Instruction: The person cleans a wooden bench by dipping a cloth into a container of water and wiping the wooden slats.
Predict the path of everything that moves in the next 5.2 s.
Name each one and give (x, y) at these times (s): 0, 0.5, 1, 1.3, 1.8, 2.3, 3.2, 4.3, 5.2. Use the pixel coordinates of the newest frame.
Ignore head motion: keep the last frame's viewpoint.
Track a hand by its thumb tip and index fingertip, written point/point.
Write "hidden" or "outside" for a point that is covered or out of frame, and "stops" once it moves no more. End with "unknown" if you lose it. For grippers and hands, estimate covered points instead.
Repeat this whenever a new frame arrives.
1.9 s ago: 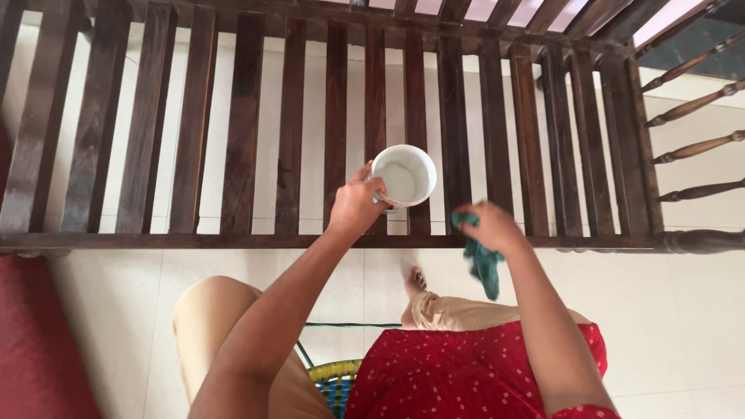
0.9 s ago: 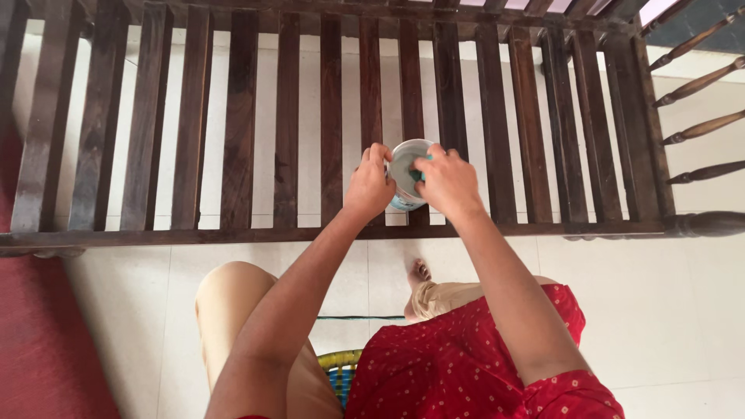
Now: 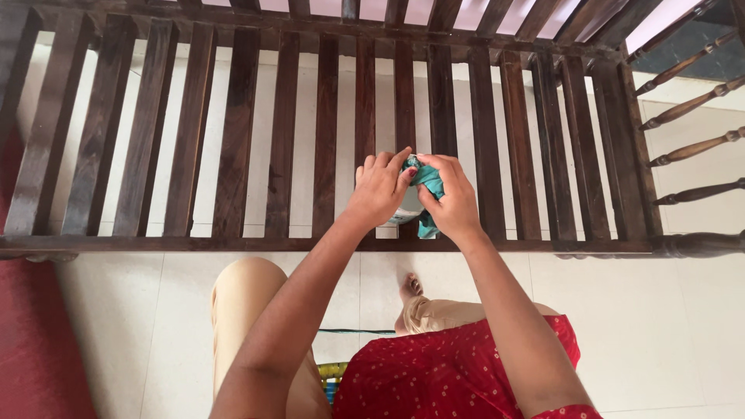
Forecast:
white plastic tub: (405, 200) (405, 200) (405, 200) (405, 200) (405, 200) (411, 117) (381, 98) stops
teal cloth: (427, 190) (422, 188) (485, 198) (503, 181) (480, 207) (434, 159) (429, 171) (443, 91) (491, 201)
left hand: (411, 171)/(408, 150) (409, 163)/(405, 169) (442, 194)/(433, 156) (466, 188)/(459, 146) (408, 236)/(412, 160) (399, 169)/(407, 100) (431, 143)/(437, 121) (428, 206)/(421, 179) (437, 202)/(431, 182)
right hand: (420, 187)/(421, 159) (416, 188)/(419, 152) (525, 166)/(526, 152) (556, 165)/(537, 151) (480, 181)/(479, 169) (433, 170)/(428, 161) (420, 183)/(421, 172) (449, 77)/(454, 81) (459, 215)/(452, 203)

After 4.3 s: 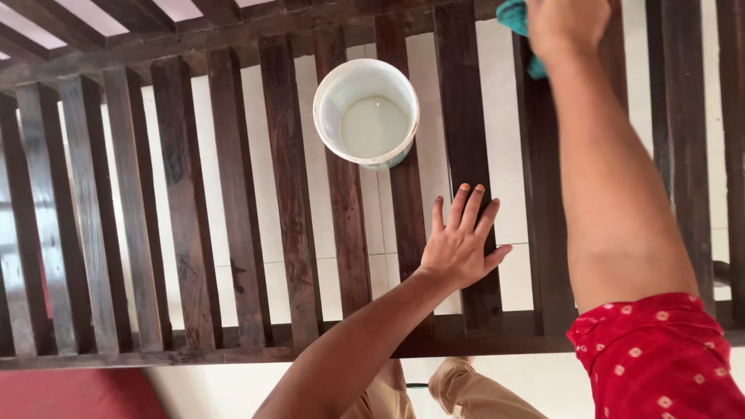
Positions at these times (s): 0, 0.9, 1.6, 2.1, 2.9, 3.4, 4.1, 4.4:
teal cloth: (518, 23) (635, 238) (616, 232) (512, 221) (643, 331) (654, 233) (711, 339) (658, 237)
left hand: (509, 250)/(494, 201) (525, 247)/(511, 210) (510, 237)/(500, 210) (489, 227)/(475, 204) (552, 295)/(528, 252) (556, 343)/(587, 298) (555, 345)/(595, 304) (555, 346)/(598, 306)
right hand: outside (569, 261)/(553, 241) (559, 267)/(553, 248) (510, 233)/(499, 203) (656, 379)/(636, 362) (646, 242)/(617, 214) (631, 325)/(633, 307) (626, 220)/(626, 206)

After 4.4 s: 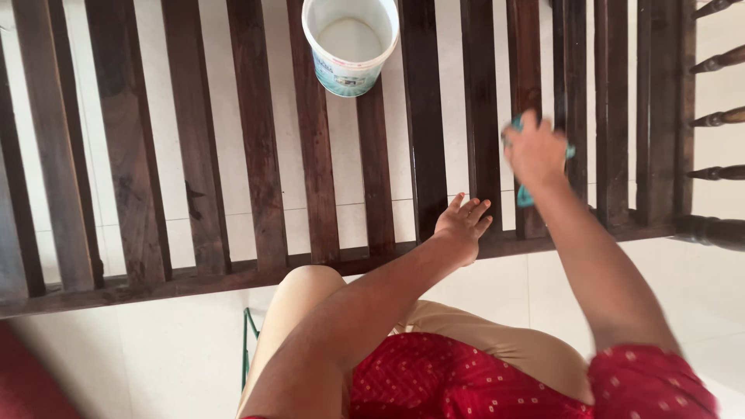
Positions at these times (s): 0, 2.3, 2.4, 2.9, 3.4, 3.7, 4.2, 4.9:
teal cloth: (530, 163) (490, 89) (494, 26) (518, 188) (521, 159) (529, 196) (591, 218) (591, 226)
left hand: (461, 251)/(490, 218) (415, 163)/(416, 136) (419, 160)/(420, 132) (443, 164)/(437, 122) (436, 167)/(435, 116) (435, 183)/(434, 117) (446, 175)/(435, 124) (448, 179)/(434, 127)
right hand: (510, 152)/(510, 140) (488, 33)/(490, 30) (490, 48)/(490, 34) (510, 211)/(506, 197) (525, 118)/(531, 118) (535, 177)/(538, 177) (575, 231)/(584, 220) (561, 235)/(574, 225)

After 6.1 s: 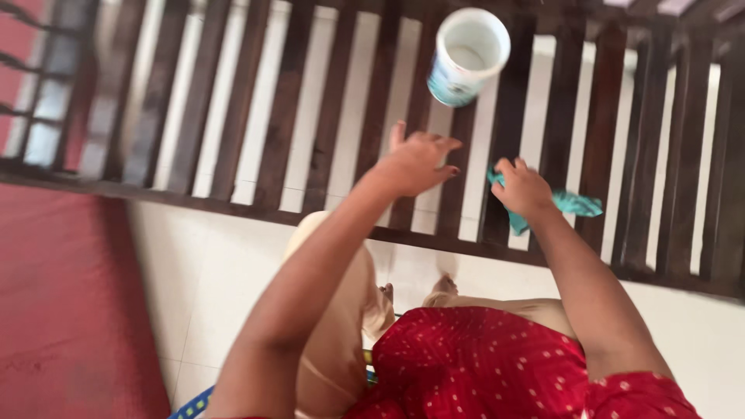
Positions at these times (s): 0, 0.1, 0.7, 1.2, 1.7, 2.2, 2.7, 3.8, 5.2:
teal cloth: (545, 201) (515, 219) (434, 179) (410, 179) (363, 176) (369, 174) (375, 153) (390, 164) (433, 201)
left hand: (453, 173)/(453, 144) (414, 151)/(411, 113) (352, 209)/(341, 175) (342, 212)/(322, 180) (325, 197)/(303, 166) (329, 199)/(309, 168) (344, 209)/(327, 184) (340, 209)/(324, 185) (365, 209)/(354, 182)
right hand: (492, 183)/(494, 165) (481, 195)/(479, 183) (394, 209)/(378, 205) (396, 162)/(387, 151) (347, 160)/(334, 143) (358, 159)/(341, 151) (364, 140)/(348, 139) (396, 161)/(378, 148) (414, 186)/(404, 179)

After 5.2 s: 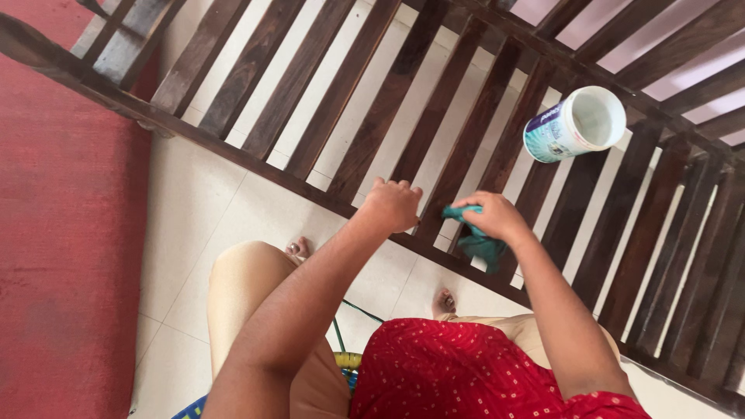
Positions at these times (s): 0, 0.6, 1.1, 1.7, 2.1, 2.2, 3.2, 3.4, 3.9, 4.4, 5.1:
teal cloth: (476, 234) (449, 236) (439, 245) (466, 239) (459, 238) (450, 242) (388, 234) (431, 259) (325, 198) (422, 244) (394, 221)
left hand: (419, 221)/(414, 192) (422, 219)/(416, 190) (422, 201)/(416, 177) (398, 191)/(397, 180) (449, 233)/(443, 218) (444, 244)/(439, 226) (370, 218)/(363, 217) (416, 244)/(412, 236) (317, 186)/(310, 184) (434, 243)/(400, 234) (407, 233)/(412, 212)
right hand: (465, 214)/(455, 205) (435, 257)/(417, 241) (415, 255)/(399, 248) (455, 271)/(442, 263) (479, 239)/(480, 214) (469, 237)/(467, 216) (452, 253)/(464, 232) (448, 278)/(459, 237) (456, 277)/(456, 234) (459, 279)/(461, 231) (485, 256)/(478, 238)

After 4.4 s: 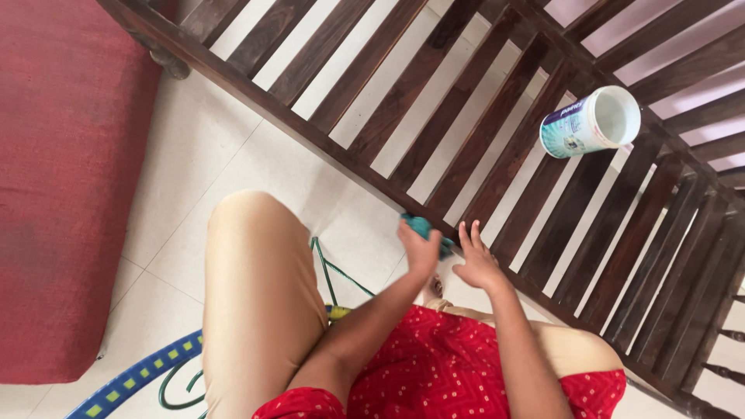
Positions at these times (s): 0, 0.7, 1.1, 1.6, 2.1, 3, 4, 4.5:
teal cloth: (424, 230) (403, 203) (420, 224) (381, 189) (462, 237) (468, 214) (470, 68) (503, 37)
left hand: (435, 231)/(402, 217) (413, 217)/(422, 195) (433, 237)/(452, 219) (396, 202)/(405, 188) (452, 214)/(451, 197) (630, 354)/(670, 232) (406, 121)/(384, 90) (406, 125)/(385, 92)
right hand: (456, 269)/(464, 222) (487, 249)/(482, 231) (490, 245)/(484, 229) (457, 239)/(454, 215) (460, 225)/(469, 202) (476, 205)/(490, 184) (472, 64)/(477, 53) (502, 51)/(508, 33)

